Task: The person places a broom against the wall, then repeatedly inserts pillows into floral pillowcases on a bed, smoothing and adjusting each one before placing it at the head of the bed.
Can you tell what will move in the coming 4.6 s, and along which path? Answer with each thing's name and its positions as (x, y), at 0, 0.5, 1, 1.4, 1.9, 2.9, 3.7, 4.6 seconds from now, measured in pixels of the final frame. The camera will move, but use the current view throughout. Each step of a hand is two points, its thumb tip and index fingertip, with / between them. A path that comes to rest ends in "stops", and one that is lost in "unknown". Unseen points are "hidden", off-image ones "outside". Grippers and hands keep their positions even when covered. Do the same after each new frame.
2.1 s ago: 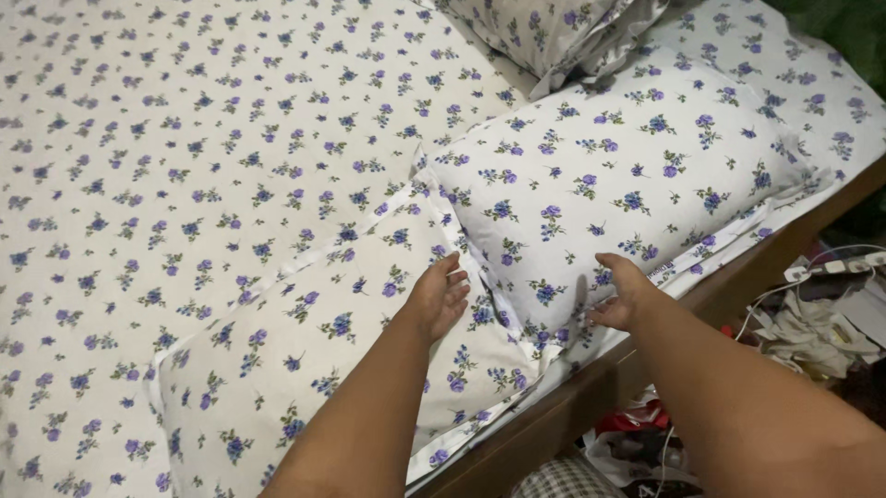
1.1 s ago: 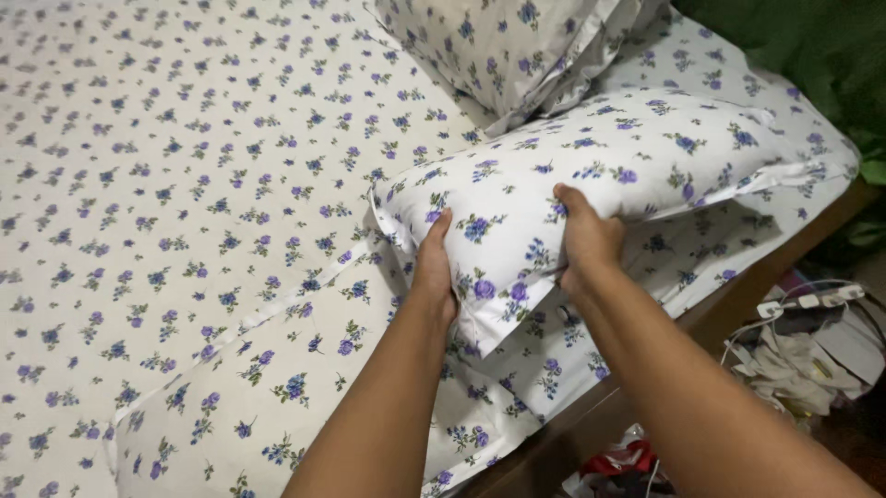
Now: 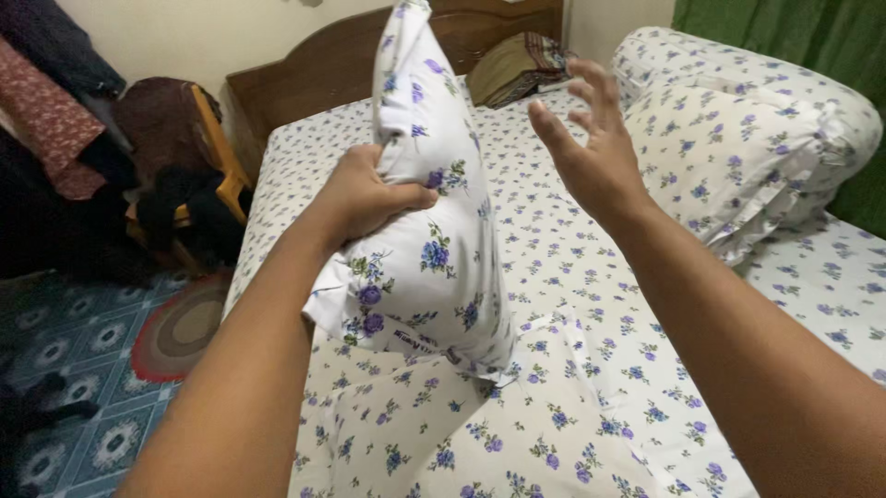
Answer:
white floral pillow: (432, 221) (456, 263) (429, 299) (421, 255) (502, 358) (470, 387) (464, 397) (478, 390)
left hand: (427, 202)/(417, 181) (378, 332)/(377, 279) (305, 386)/(291, 351) (263, 392)/(237, 334) (437, 297)/(389, 236) (418, 325)/(404, 339) (403, 345)/(394, 338) (417, 356)/(404, 338)
right hand: (536, 121)/(578, 75) (528, 40)/(541, 6) (532, 199)/(540, 236) (463, 133)/(483, 174) (498, 267)/(514, 288) (486, 327)/(496, 292) (501, 262)/(516, 215) (429, 317)/(435, 288)

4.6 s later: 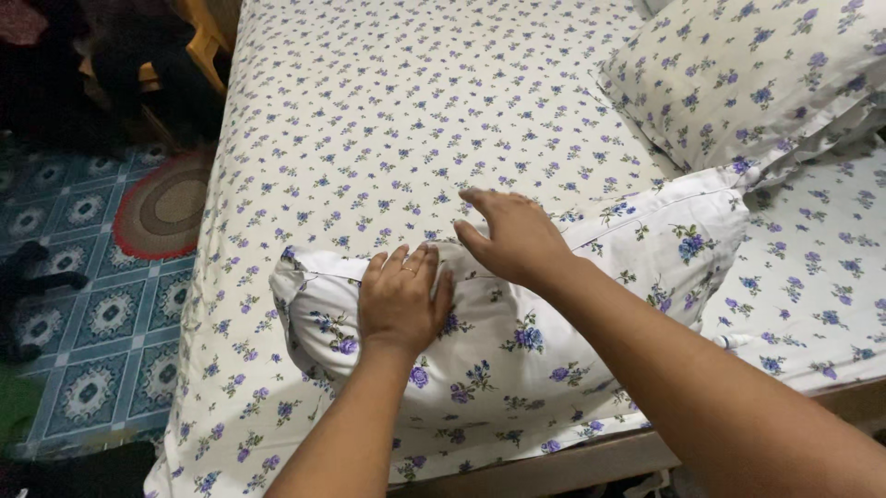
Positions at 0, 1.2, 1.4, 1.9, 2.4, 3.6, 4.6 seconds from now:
white floral pillow: (512, 311) (510, 316) (504, 317) (514, 315) (501, 314) (474, 150) (464, 326)
left hand: (449, 272)/(433, 250) (440, 274)/(425, 242) (440, 274)/(424, 244) (416, 217)/(389, 166) (387, 293)/(353, 260) (278, 123)/(264, 132) (412, 253)/(383, 209)
right hand: (463, 230)/(469, 197) (570, 224)/(598, 174) (552, 210)/(575, 172) (473, 287)/(482, 248) (433, 299)/(440, 251) (626, 95)/(677, 91) (507, 226)/(522, 175)

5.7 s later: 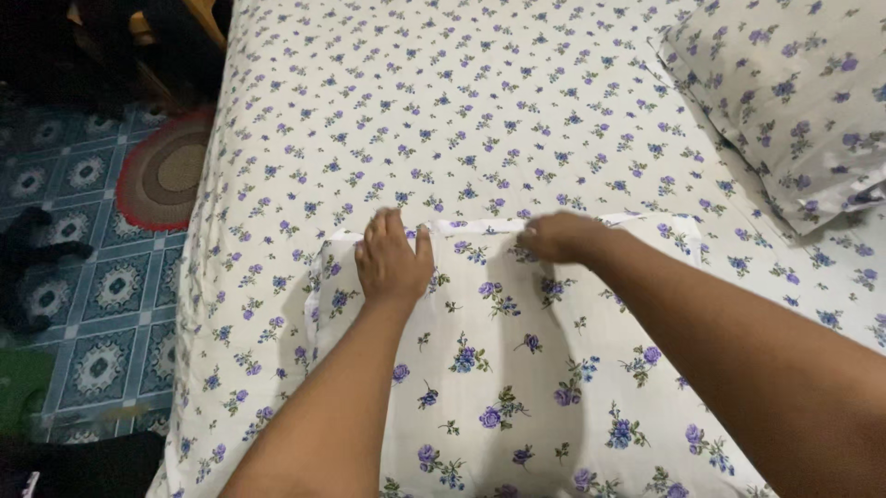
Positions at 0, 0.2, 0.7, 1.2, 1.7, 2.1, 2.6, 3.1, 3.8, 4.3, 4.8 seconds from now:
white floral pillow: (512, 367) (501, 360) (507, 368) (510, 360) (513, 366) (510, 359) (506, 265) (516, 288) (502, 333) stops
left hand: (421, 232)/(393, 213) (431, 249)/(403, 218) (411, 265)/(389, 249) (340, 306)/(348, 323) (315, 301)/(309, 322) (352, 284)/(330, 301) (267, 272)/(257, 237) (344, 187)/(239, 114) (457, 301)/(401, 243) (463, 337)/(417, 267) (469, 339)/(413, 271)
right hand: (522, 235)/(531, 223) (516, 239)/(537, 198) (571, 261)/(582, 239) (673, 269)/(672, 300) (699, 250)/(684, 289) (654, 252)/(690, 279) (795, 180)/(759, 168) (736, 249)/(713, 239) (527, 250)/(548, 188) (444, 313)/(445, 259) (556, 241)/(585, 195)

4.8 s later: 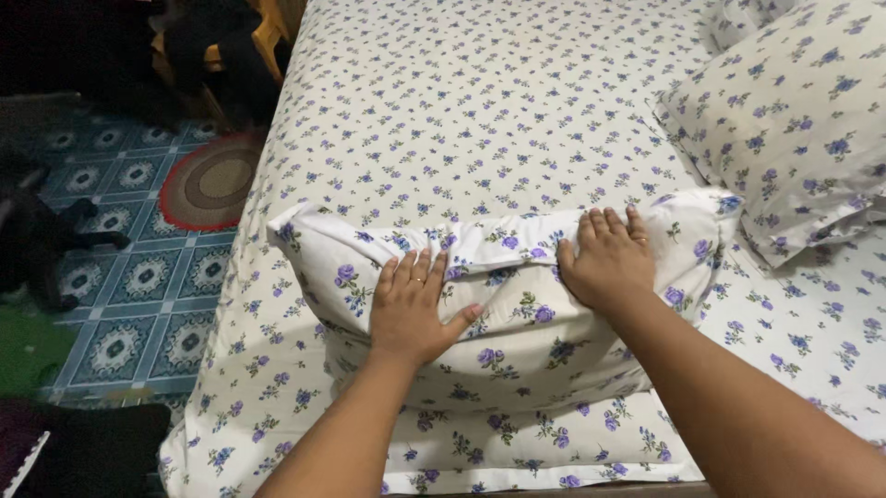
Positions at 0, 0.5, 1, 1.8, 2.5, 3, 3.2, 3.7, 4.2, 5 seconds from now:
white floral pillow: (505, 304) (496, 308) (487, 305) (491, 311) (495, 319) (496, 323) (492, 328) (492, 321) (502, 209) (487, 328)
left hand: (481, 304)/(439, 246) (385, 263)/(356, 228) (370, 280)/(342, 252) (378, 276)/(350, 250) (446, 297)/(423, 258) (445, 283)/(410, 246) (421, 271)/(385, 231) (424, 286)/(403, 256) (376, 152)/(370, 161) (427, 309)/(403, 262)
right hand: (561, 237)/(587, 205) (555, 239)/(576, 216) (438, 277)/(444, 230) (527, 188)/(552, 134) (502, 202)/(519, 169) (539, 265)/(566, 238) (542, 291)/(570, 249) (533, 287)/(545, 251) (572, 129)/(586, 139) (526, 300)/(545, 248)

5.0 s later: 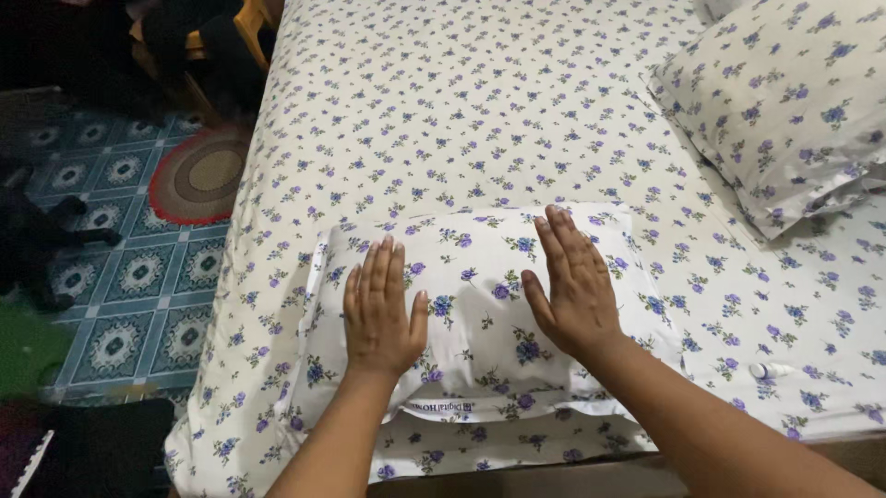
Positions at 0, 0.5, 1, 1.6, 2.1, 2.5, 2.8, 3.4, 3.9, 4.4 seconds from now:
white floral pillow: (485, 315) (482, 314) (490, 329) (497, 339) (497, 335) (490, 336) (491, 340) (487, 329) (506, 317) (491, 325)
left hand: (423, 299)/(396, 252) (420, 272)/(403, 253) (382, 234)/(364, 223) (400, 238)/(395, 239) (355, 262)/(350, 287) (342, 258)/(342, 283) (269, 279)/(283, 307) (356, 259)/(361, 290) (344, 237)/(344, 272) (428, 273)/(406, 239)
right hand: (524, 285)/(542, 231) (516, 270)/(530, 248) (510, 224)/(519, 204) (526, 233)/(532, 227) (606, 234)/(650, 263) (615, 225)/(622, 255) (713, 221)/(710, 257) (575, 226)/(642, 251) (653, 236)/(673, 261) (537, 270)/(543, 240)

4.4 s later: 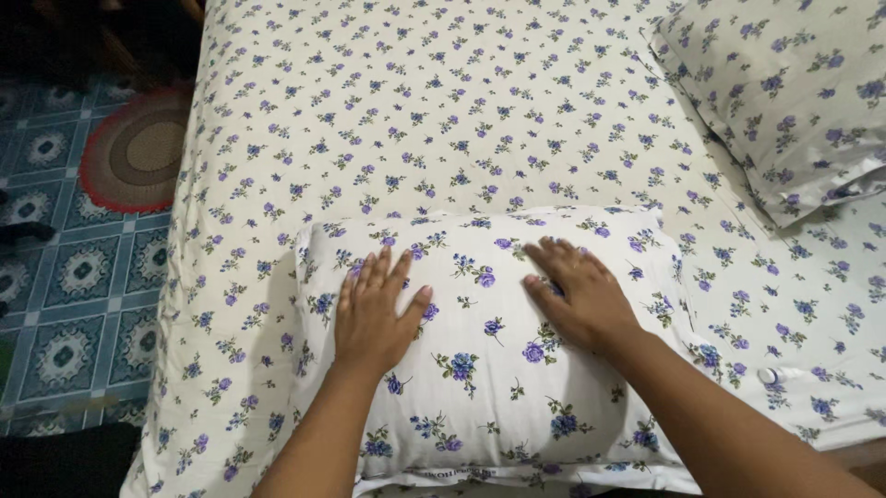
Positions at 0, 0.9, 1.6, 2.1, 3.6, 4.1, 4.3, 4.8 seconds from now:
white floral pillow: (491, 339) (587, 312) outside (810, 318) outside stops
cream floral pillow: (782, 97) (782, 97) (782, 97) (782, 97) (782, 97) outside outside (811, 30)
left hand: (418, 286)/(390, 246) (361, 245)/(383, 243) (666, 300)/(650, 297) (653, 309)/(637, 321) (812, 91)/(785, 108) (849, 26)/(831, 47) (844, 30)/(827, 50) (851, 75)/(757, 101)
right hand: (544, 279)/(548, 241) (832, 268)/(813, 277) outside outside outside outside outside (781, 189)/(781, 188)

